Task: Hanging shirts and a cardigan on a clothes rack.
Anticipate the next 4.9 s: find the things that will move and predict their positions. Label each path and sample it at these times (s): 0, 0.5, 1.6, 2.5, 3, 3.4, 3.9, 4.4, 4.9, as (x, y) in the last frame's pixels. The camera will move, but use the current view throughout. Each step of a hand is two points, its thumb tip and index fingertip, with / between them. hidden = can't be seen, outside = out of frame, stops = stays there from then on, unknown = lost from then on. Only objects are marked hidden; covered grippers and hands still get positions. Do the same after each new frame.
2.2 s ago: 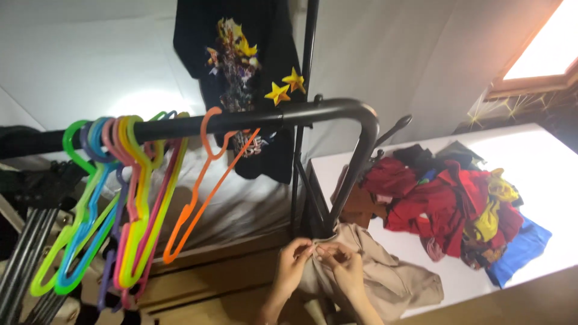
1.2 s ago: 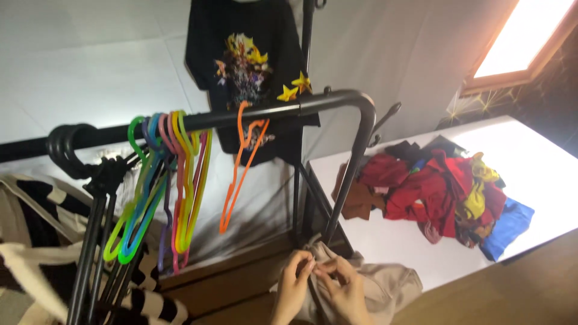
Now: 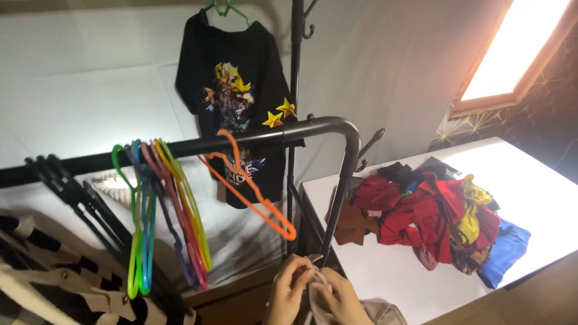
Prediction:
beige shirt: (318, 307) (354, 269) (337, 297) (327, 319) (334, 298) (335, 303) (325, 300) (323, 302) (322, 296)
left hand: (312, 272)/(310, 272) (348, 259)/(336, 243) (323, 254)/(321, 252) (300, 275)/(299, 272) (320, 258)/(317, 255) (315, 248)/(316, 245) (316, 245)/(316, 241) (314, 260)/(312, 257) (300, 250)/(296, 251)
right hand: (312, 291)/(313, 275) (358, 214)/(345, 219) (334, 261)/(333, 255) (307, 278)/(307, 276) (332, 240)/(332, 238) (325, 259)/(318, 240) (328, 238)/(328, 235) (317, 248)/(316, 245) (307, 263)/(304, 249)

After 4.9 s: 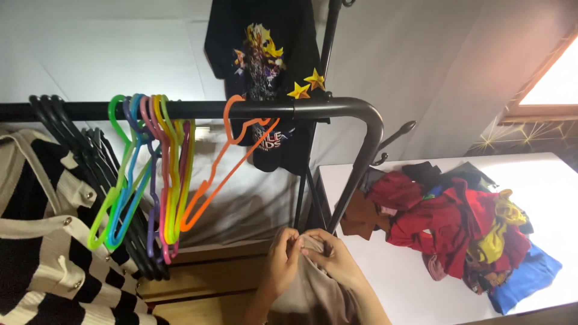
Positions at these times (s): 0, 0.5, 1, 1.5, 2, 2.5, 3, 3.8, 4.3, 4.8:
beige shirt: (312, 291) (314, 287) (315, 285) (314, 296) (297, 305) (299, 294) (289, 284) (310, 282) (307, 294) (294, 305)
left hand: (300, 241)/(296, 240) (305, 237)/(303, 240) (305, 244)/(305, 242) (302, 266)/(301, 262) (290, 284)/(291, 271) (281, 284)/(283, 275) (262, 274)/(268, 276) (308, 249)/(311, 250) (301, 250)/(302, 250) (286, 264)/(286, 262)
right hand: (302, 255)/(303, 241) (312, 244)/(312, 237) (317, 249)/(317, 243) (314, 263)/(315, 261) (298, 266)/(301, 264) (300, 247)/(304, 244) (305, 242)/(308, 239) (319, 249)/(313, 245) (308, 257)/(309, 254) (293, 268)/(296, 270)

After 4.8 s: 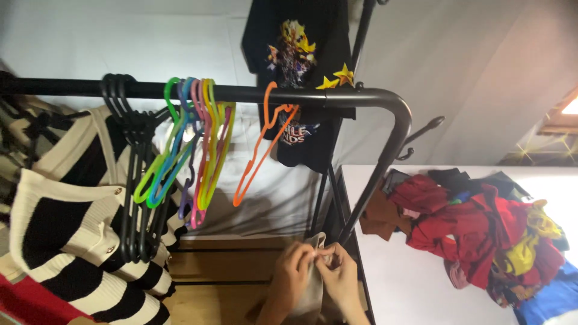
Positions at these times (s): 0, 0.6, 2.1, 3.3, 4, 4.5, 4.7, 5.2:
beige shirt: (313, 289) (306, 280) (314, 274) (310, 271) (305, 253) (301, 249) (293, 251) (292, 259)
left hand: (308, 249)/(308, 247) (302, 244)/(302, 246) (312, 264)/(315, 260) (301, 218)/(303, 212) (298, 248)/(289, 238) (278, 246)/(278, 239) (266, 230)/(267, 227) (292, 221)/(296, 208)
right hand: (313, 255)/(317, 256) (313, 260)/(314, 252) (314, 263)/(317, 261) (316, 213)/(308, 211) (324, 197)/(320, 195) (333, 197)/(328, 194) (322, 207)/(315, 206) (303, 224)/(304, 212)

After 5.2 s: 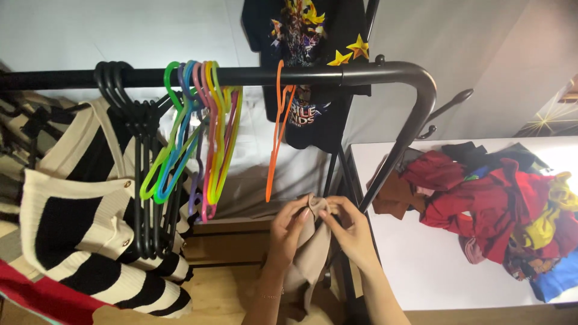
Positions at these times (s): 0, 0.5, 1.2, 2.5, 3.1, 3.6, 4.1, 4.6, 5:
beige shirt: (309, 253) (329, 267) (331, 269) (332, 260) (323, 267) (329, 283) (346, 283) (378, 257) (343, 268)
left hand: (307, 214)/(310, 200) (324, 226)/(319, 215) (317, 221)/(321, 218) (328, 210)/(328, 207) (320, 225)/(323, 225) (328, 241)/(332, 237) (352, 242)/(352, 235) (309, 237)/(312, 234) (335, 199)/(334, 192)
right hand: (319, 217)/(320, 204) (340, 213)/(336, 211) (335, 222)/(330, 221) (340, 215)/(340, 207) (333, 234)/(333, 225) (336, 249)/(340, 246) (380, 218)/(377, 218) (510, 211)/(494, 197) (360, 242)/(364, 201)

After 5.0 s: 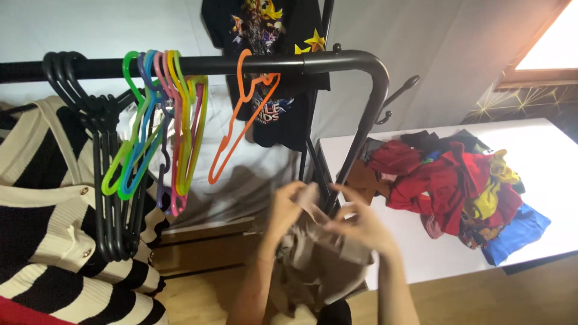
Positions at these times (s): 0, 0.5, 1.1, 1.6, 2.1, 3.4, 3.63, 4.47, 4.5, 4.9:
beige shirt: (316, 257) (315, 234) (343, 221) (339, 216) (287, 257) (327, 255) (335, 254) (283, 266) (278, 263) (218, 266)
left hand: (304, 191)/(303, 184) (279, 228)/(279, 214) (322, 270)/(315, 220) (289, 211)/(294, 210) (306, 198)/(299, 200) (309, 227)/(300, 226) (315, 270)/(309, 240) (237, 235)/(241, 217) (237, 232)/(241, 214) (183, 214)/(187, 201)
right hand: (330, 230)/(331, 191) (345, 183)/(334, 190) (397, 157)/(375, 158) (409, 165)/(395, 170) (296, 244)/(303, 197) (349, 223)/(340, 212) (368, 217)/(350, 202) (310, 214)/(308, 201) (298, 217)/(298, 203) (226, 208)/(217, 199)

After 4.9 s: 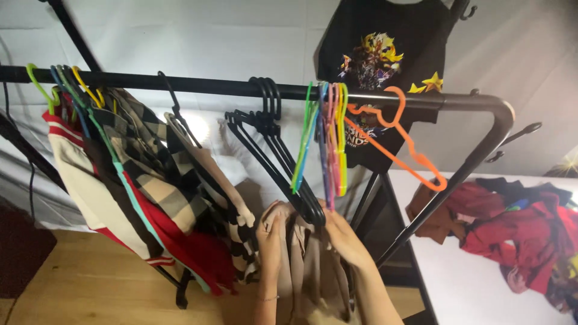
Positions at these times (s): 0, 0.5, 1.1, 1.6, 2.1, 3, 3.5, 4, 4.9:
beige shirt: (307, 266) (284, 260) (278, 277) (284, 280) (297, 285) (356, 274) (358, 235) (360, 234) (380, 262)
black plastic hanger: (284, 158) (284, 158) (284, 158) (276, 174) (305, 223) (416, 277) (437, 258) (442, 266) (430, 238)
left hand: (277, 215)/(279, 205) (264, 234)/(267, 226) (269, 256)/(273, 244) (269, 249)/(270, 236) (290, 257)/(286, 233) (333, 189)/(333, 185) (371, 172)/(372, 169) (378, 170)/(373, 167) (352, 223)/(353, 207)
right hand: (324, 213)/(312, 205) (308, 209)/(291, 208) (257, 197)/(262, 194) (283, 191)/(282, 190) (314, 240)/(311, 236) outside (455, 292)/(429, 280) (487, 313)/(465, 324) (388, 239)/(391, 238)

